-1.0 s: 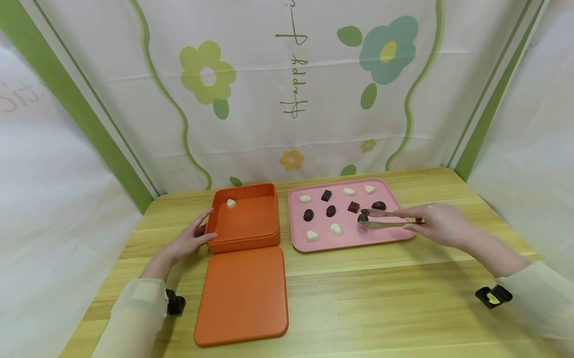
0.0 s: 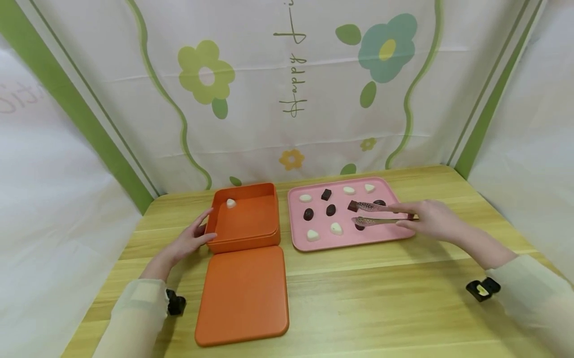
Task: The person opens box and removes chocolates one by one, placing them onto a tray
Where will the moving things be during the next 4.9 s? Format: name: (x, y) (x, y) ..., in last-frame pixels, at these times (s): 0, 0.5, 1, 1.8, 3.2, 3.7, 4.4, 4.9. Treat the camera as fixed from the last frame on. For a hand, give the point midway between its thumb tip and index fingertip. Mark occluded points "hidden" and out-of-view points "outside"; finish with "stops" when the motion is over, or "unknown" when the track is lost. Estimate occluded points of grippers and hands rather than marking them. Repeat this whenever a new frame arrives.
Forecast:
metal tongs: (384, 215) (361, 207) (333, 194) (286, 186) (251, 196) (249, 199) stops
right hand: (394, 218) (367, 210) (335, 197) (288, 187) (253, 197) (250, 198) stops

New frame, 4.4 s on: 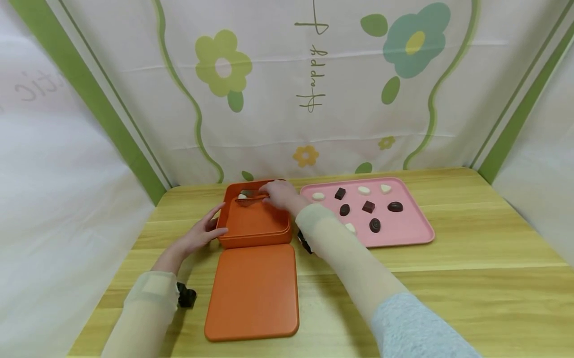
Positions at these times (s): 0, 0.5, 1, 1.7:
metal tongs: (257, 196) (258, 196) (256, 195) (269, 192)
right hand: (259, 196) (260, 197) (259, 195) (273, 193)

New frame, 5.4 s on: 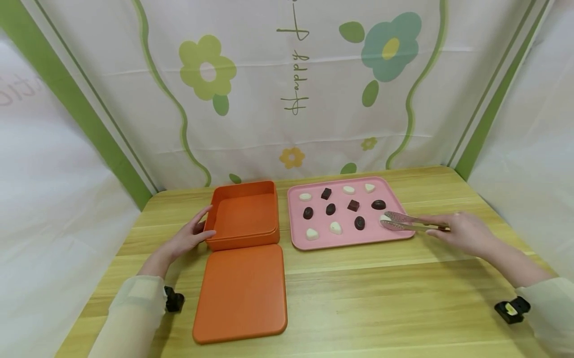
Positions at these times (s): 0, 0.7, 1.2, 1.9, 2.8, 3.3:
metal tongs: (415, 223) (411, 208) (422, 196) (429, 190) (426, 205) (429, 211)
right hand: (426, 227) (423, 213) (430, 198) (436, 196) (433, 206) (431, 210)

